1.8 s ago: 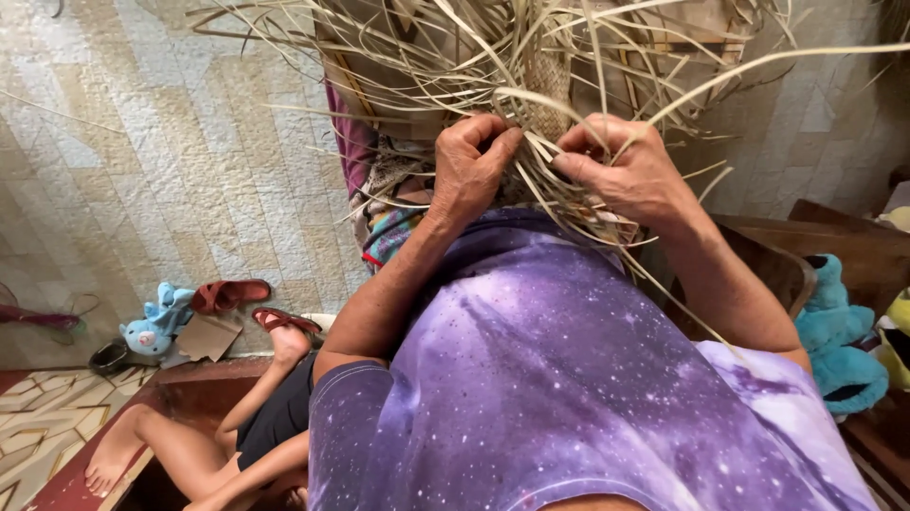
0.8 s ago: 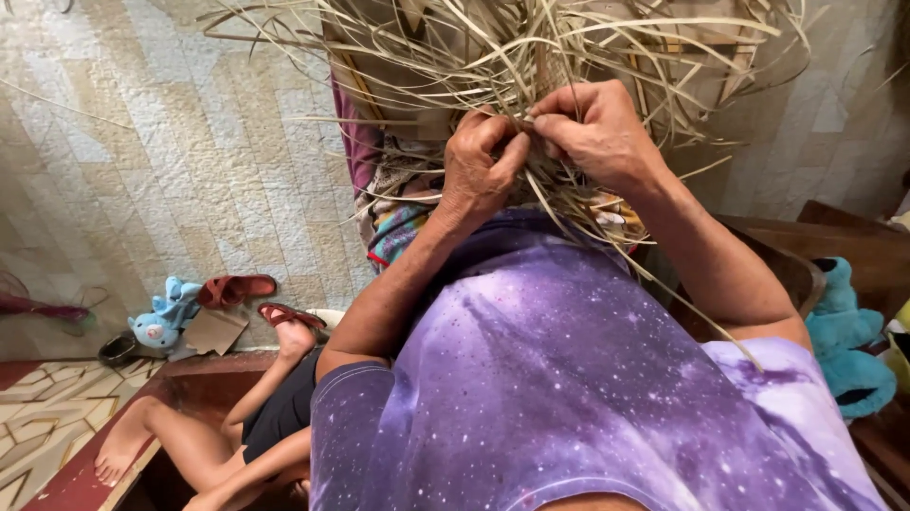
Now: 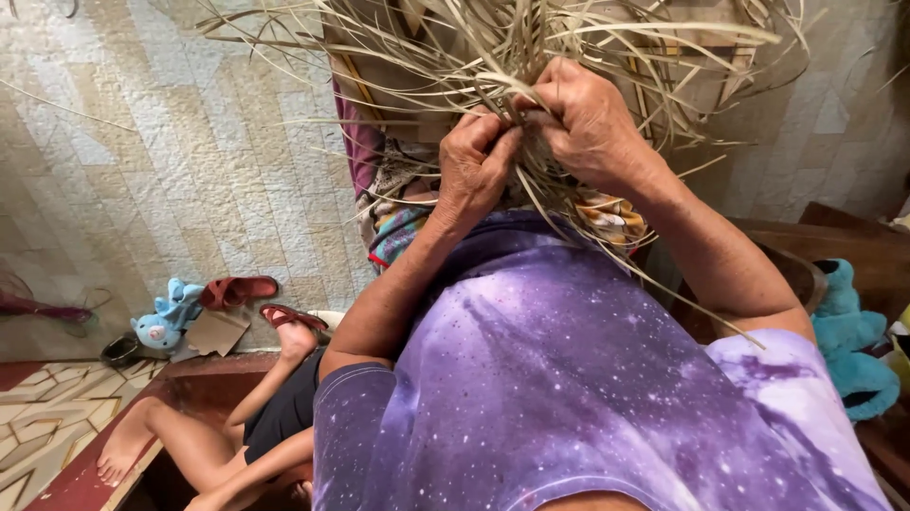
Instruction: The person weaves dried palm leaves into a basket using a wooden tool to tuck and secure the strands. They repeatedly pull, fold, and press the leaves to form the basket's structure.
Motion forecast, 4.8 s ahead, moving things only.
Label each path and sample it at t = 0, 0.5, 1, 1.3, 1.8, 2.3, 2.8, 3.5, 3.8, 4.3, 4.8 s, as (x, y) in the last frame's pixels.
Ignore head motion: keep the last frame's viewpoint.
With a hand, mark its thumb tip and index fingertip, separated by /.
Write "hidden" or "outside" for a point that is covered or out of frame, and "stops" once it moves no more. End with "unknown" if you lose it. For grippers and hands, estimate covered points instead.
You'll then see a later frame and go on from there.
left hand: (518, 132)/(512, 142) (517, 124)/(501, 143) (515, 127)/(509, 143) (523, 132)/(518, 139) (521, 137)/(515, 145) (525, 132)/(520, 134) (519, 124)/(518, 135) (527, 120)/(508, 141) (533, 114)/(505, 138) (527, 111)/(506, 138) (513, 134)/(494, 139)
right hand: (528, 115)/(520, 118) (530, 140)/(543, 139) (563, 158)/(563, 150) (547, 160)/(557, 151) (546, 130)/(523, 123) (548, 117)/(533, 97) (538, 144)/(543, 141) (894, 115)/(834, 106) (561, 95)/(553, 100) (530, 119)/(536, 123) (475, 159)/(484, 157)

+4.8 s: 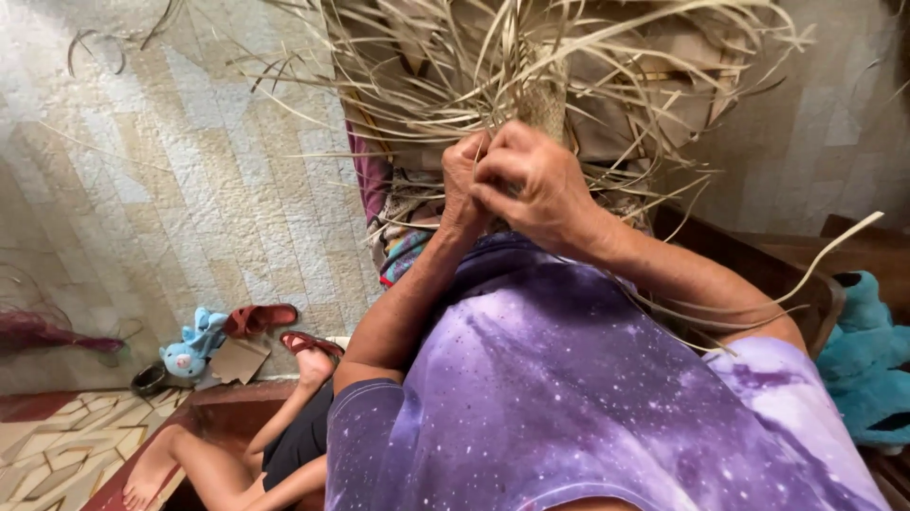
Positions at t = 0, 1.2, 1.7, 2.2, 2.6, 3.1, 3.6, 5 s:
partly woven palm leaf basket: (532, 105) (530, 118) (527, 109) (526, 105) (532, 113) (526, 122) (517, 127) (515, 121)
left hand: (512, 161)/(495, 166) (510, 144)/(509, 157) (509, 134)/(500, 154) (510, 130)/(505, 148) (493, 135)/(497, 161) (497, 163)/(494, 162) (497, 170)/(498, 164) (490, 173)/(496, 180)
right hand: (472, 184)/(480, 182) (504, 141)/(482, 127) unknown

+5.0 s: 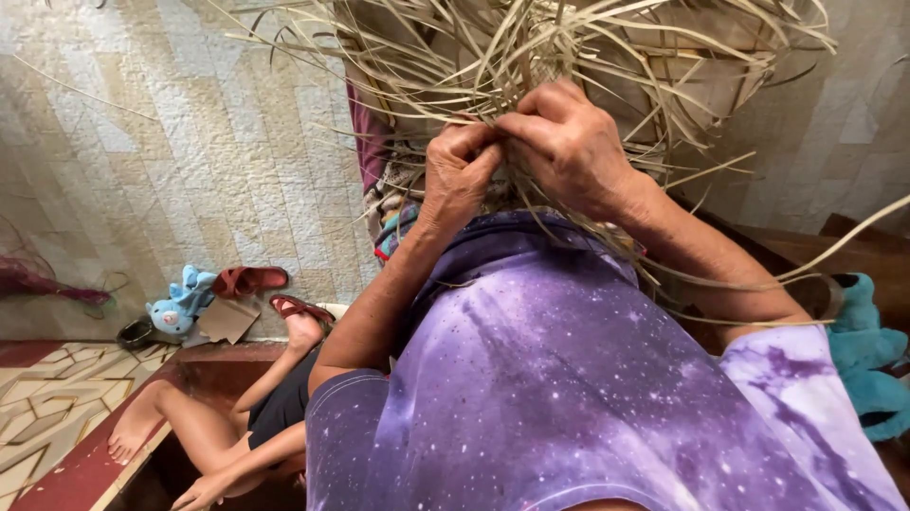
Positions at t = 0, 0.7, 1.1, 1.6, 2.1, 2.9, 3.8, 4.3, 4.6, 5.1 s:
partly woven palm leaf basket: (532, 91) (543, 98) (553, 97) (558, 94) (559, 95) (550, 95) (548, 92) (559, 102) stops
left hand: (499, 147)/(505, 155) (521, 144)/(525, 140) (526, 140)/(529, 136) (535, 139)/(536, 134) (529, 140)/(532, 143) (534, 143)/(536, 143) (530, 134)/(524, 152) (537, 132)/(537, 145) (544, 135)/(536, 154) (543, 142)/(540, 149)
right hand: (501, 136)/(497, 116) (517, 177)/(520, 173) (555, 160)/(553, 153) (545, 180)/(546, 166) (555, 148)/(531, 129) (547, 107)/(536, 111) (543, 127)/(547, 135) (563, 178)/(563, 174) (565, 174)/(581, 182) (566, 173)/(555, 167)

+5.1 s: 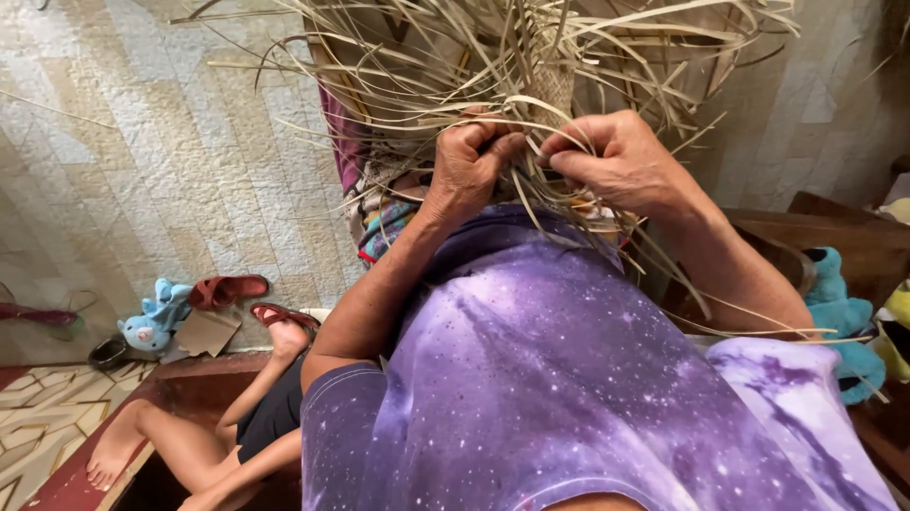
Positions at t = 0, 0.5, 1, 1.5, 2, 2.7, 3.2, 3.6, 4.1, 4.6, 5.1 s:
partly woven palm leaf basket: (542, 94) (535, 92) (527, 89) (526, 88) (535, 97) (525, 95) (526, 87) (528, 83) (525, 92) (518, 109) (518, 99)
left hand: (524, 137)/(521, 144) (514, 130)/(490, 159) (510, 132)/(513, 128) (517, 130)/(494, 157) (520, 136)/(509, 154) (509, 132)/(517, 126) (511, 127)/(515, 119) (511, 117)/(498, 119) (518, 124)/(505, 110) outside (460, 147)/(465, 141)
right hand: (550, 168)/(539, 162) (521, 135)/(509, 111) (497, 116)/(516, 126) (527, 163)/(530, 165) (536, 160)/(545, 156) (542, 129)/(532, 124) (514, 139)/(532, 138) (705, 195)/(628, 214) (524, 172)/(534, 175) (517, 175)/(522, 195) (510, 173)/(521, 186)

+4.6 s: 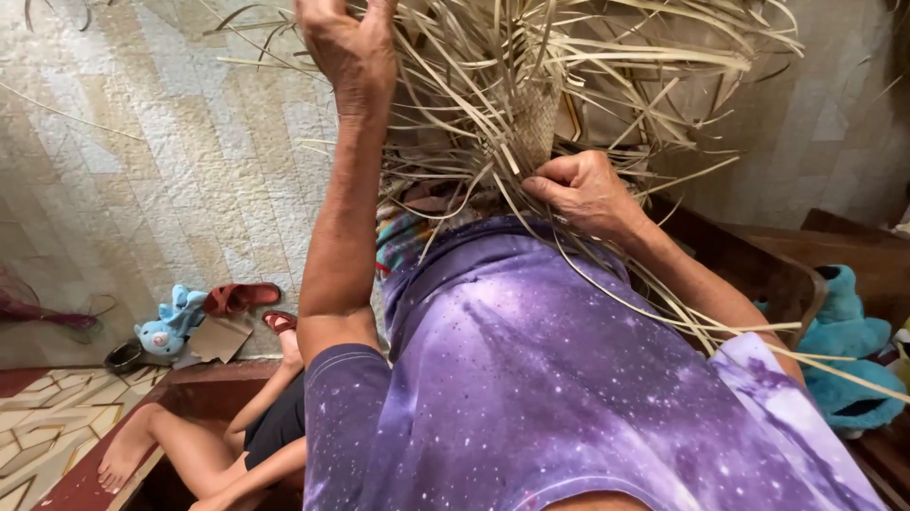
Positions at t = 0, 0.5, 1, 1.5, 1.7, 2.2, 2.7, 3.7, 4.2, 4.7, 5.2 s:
partly woven palm leaf basket: (526, 119) (526, 110) (521, 111) (521, 108) (522, 107) (524, 98) (530, 92) (520, 105) (521, 111) (515, 100) (522, 107)
left hand: outside (470, 154)/(475, 148) (507, 135)/(492, 135) (505, 136)/(493, 133) (508, 134)/(495, 134) (515, 124)/(502, 144) (493, 100)/(494, 145) (480, 144)/(478, 150) (494, 163)/(494, 163) (503, 158)/(505, 162) (500, 162)/(503, 154)
right hand: (525, 183)/(530, 201) (518, 181)/(529, 193) (534, 165)/(533, 170) (525, 133)/(499, 124) (530, 140)/(497, 126) (507, 105)/(525, 127) (524, 154)/(512, 122) (525, 81)/(553, 66) (529, 89)/(556, 79) (487, 151)/(488, 134) (516, 186)/(518, 182)

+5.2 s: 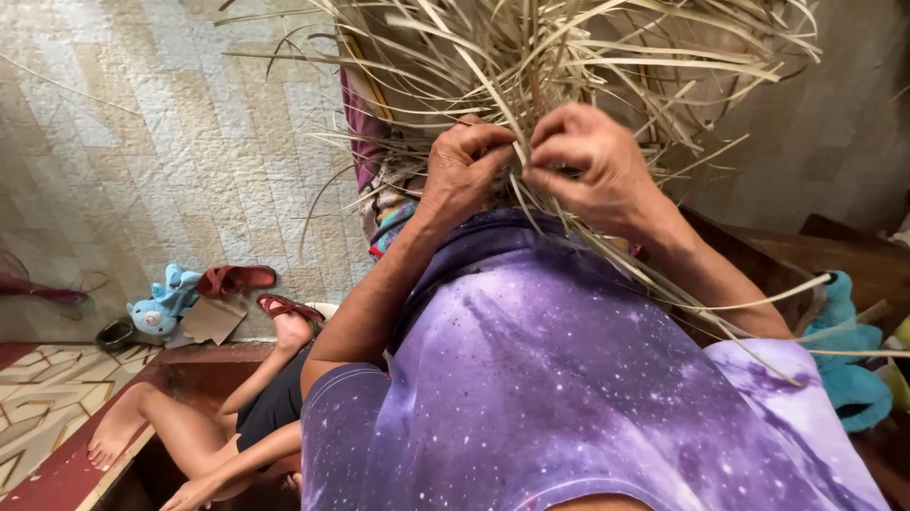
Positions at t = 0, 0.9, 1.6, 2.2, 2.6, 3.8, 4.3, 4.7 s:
partly woven palm leaf basket: (540, 94) (562, 99) (570, 100) (566, 101) (561, 97) (570, 106) (565, 98) (563, 93)
left hand: (514, 150)/(517, 142) (536, 135)/(536, 137) (538, 137)/(541, 135) (536, 142)/(526, 146) (539, 139)/(543, 132) (546, 139)/(537, 149) (538, 143)/(534, 147) (545, 131)/(553, 122)
right hand: (530, 175)/(533, 171) (564, 153)/(565, 172) (554, 169)/(552, 166) (562, 136)/(549, 113) (551, 132)/(555, 134) (561, 176)/(562, 170) (561, 151)/(541, 133) (564, 133)/(552, 115)

